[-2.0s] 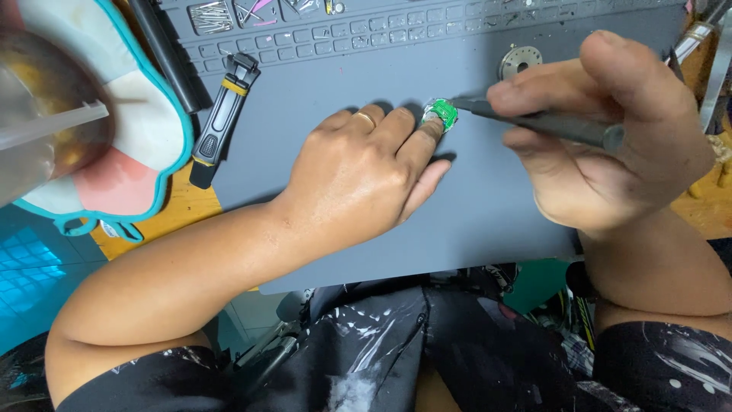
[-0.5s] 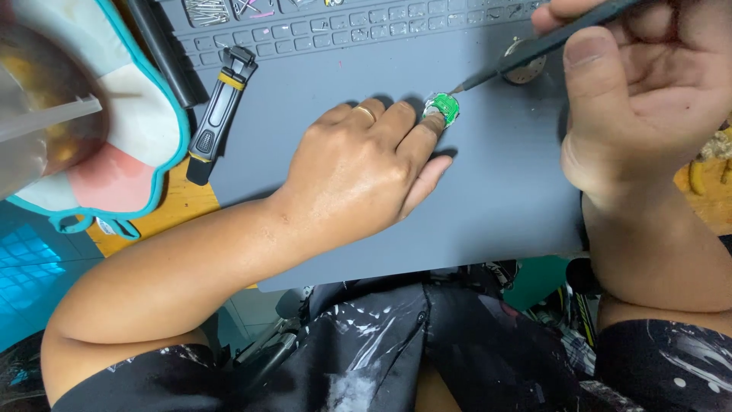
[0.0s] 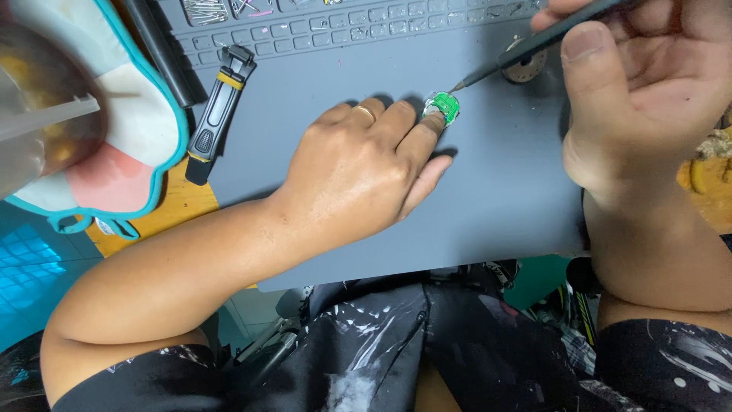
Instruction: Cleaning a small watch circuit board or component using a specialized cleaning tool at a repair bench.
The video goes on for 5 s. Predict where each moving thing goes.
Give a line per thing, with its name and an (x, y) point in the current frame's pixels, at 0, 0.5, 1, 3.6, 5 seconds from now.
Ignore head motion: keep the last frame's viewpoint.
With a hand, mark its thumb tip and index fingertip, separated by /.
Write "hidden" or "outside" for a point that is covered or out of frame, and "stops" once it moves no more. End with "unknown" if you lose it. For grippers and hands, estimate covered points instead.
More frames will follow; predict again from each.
black precision screwdriver: (544, 38) (537, 38) (532, 37) (599, 59) (589, 100)
left hand: (449, 157)/(429, 123) (449, 156)/(429, 123) (449, 155)/(428, 123) (470, 130)/(417, 75) (443, 109)/(409, 94)
right hand: (582, 23)/outside (578, 15)/outside (576, 9)/outside (614, 116)/(652, 39) (550, 104)/(612, 91)

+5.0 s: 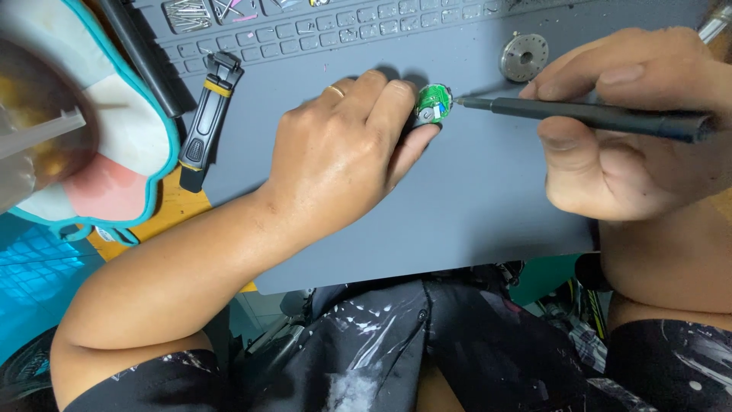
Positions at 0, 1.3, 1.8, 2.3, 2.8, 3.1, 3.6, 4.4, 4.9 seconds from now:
black precision screwdriver: (583, 114) (566, 124) (545, 134) (532, 136) (560, 115) (565, 97) (571, 106) stops
left hand: (432, 119)/(396, 105) (432, 123)/(395, 106) (432, 121)/(405, 115) stops
right hand: (543, 116)/(607, 107) (522, 119)/(588, 93) (489, 149)/(555, 116) (495, 148)/(539, 104) (520, 139)/(560, 70) (527, 112)/(617, 28) (523, 128)/(620, 21) (540, 119)/(583, 63) (531, 123)/(591, 60)

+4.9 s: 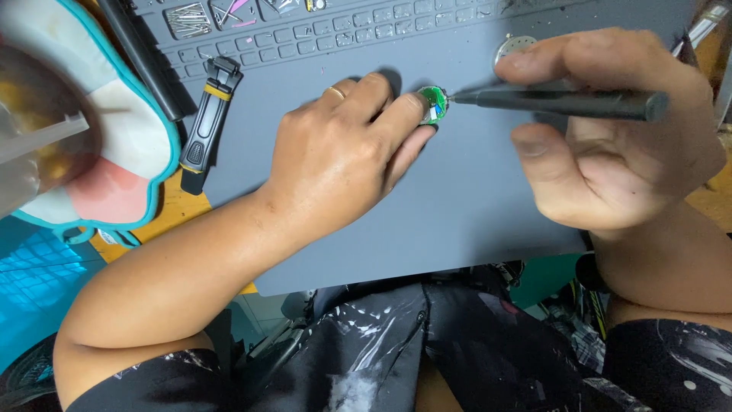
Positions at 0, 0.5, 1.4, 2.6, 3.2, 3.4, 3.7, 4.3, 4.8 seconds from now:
black precision screwdriver: (558, 102) (562, 94) (569, 84) (579, 68) (565, 47) (571, 51) (547, 46) (529, 43) (525, 41)
right hand: (524, 119)/(580, 57) (530, 107)/(582, 49) (535, 97)/(580, 37) (529, 88)/(586, 27) (552, 52)/(558, 27) (541, 61)/(594, 15) (565, 46)/(583, 11) (567, 25)/(574, 6) (578, 11)/outside

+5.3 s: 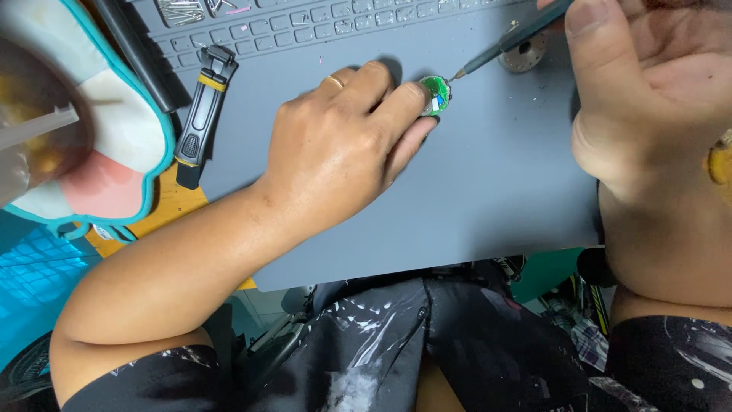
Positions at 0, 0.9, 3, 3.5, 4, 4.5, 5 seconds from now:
black precision screwdriver: (535, 29) (539, 29) hidden hidden outside (607, 79) (589, 83)
left hand: (428, 112)/(403, 105) (428, 113)/(403, 108) (452, 133)/(427, 54) (495, 95)/outside (423, 128)/(456, 53) (439, 114)/(423, 60) (443, 136)/(427, 95)

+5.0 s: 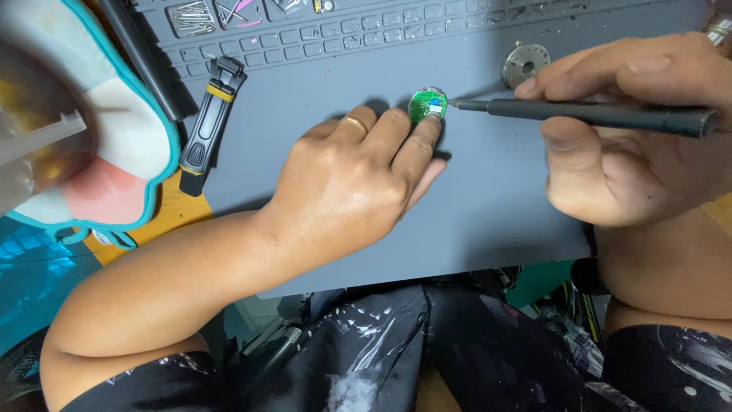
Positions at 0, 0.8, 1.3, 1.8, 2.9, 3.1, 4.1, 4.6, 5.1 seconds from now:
black precision screwdriver: (583, 113) (565, 126) (539, 144) (539, 136) (552, 124) (559, 112) (577, 54) (579, 63) (570, 83)
left hand: (443, 154)/(428, 114) (442, 161)/(426, 121) (442, 162)/(424, 122) (445, 162)/(426, 125) stops
right hand: (564, 106)/(625, 104) (526, 134)/(601, 99) (488, 159)/(542, 122) (528, 153)/(630, 158) (505, 148)/(640, 127) (545, 117)/(670, 100) (537, 76)/outside (501, 100)/(704, 8) (513, 104)/(706, 48)

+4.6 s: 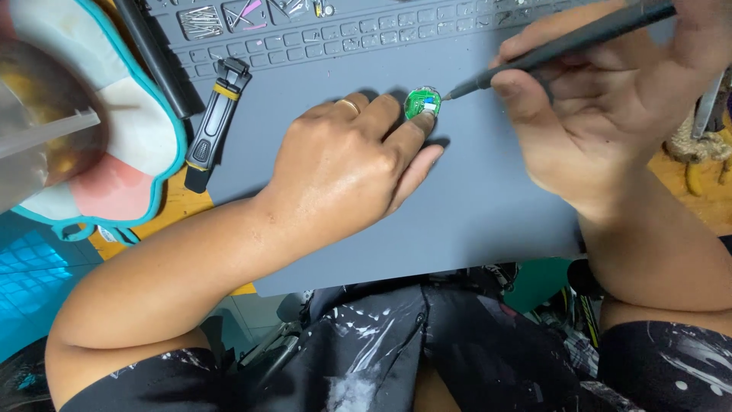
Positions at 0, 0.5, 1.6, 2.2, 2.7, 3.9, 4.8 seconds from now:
black precision screwdriver: (558, 48) (550, 64) (561, 40) (537, 34) (555, 38) hidden (584, 3)
left hand: (439, 149)/(422, 118) (436, 151)/(418, 119) (436, 150)/(419, 118) (439, 150)/(413, 126) (438, 148)/(414, 123) (468, 121)/(458, 29) (419, 125)/(422, 80)
right hand: (491, 90)/outside (501, 91)/(655, 15) (498, 81)/outside (523, 48)/outside (516, 68)/outside unknown

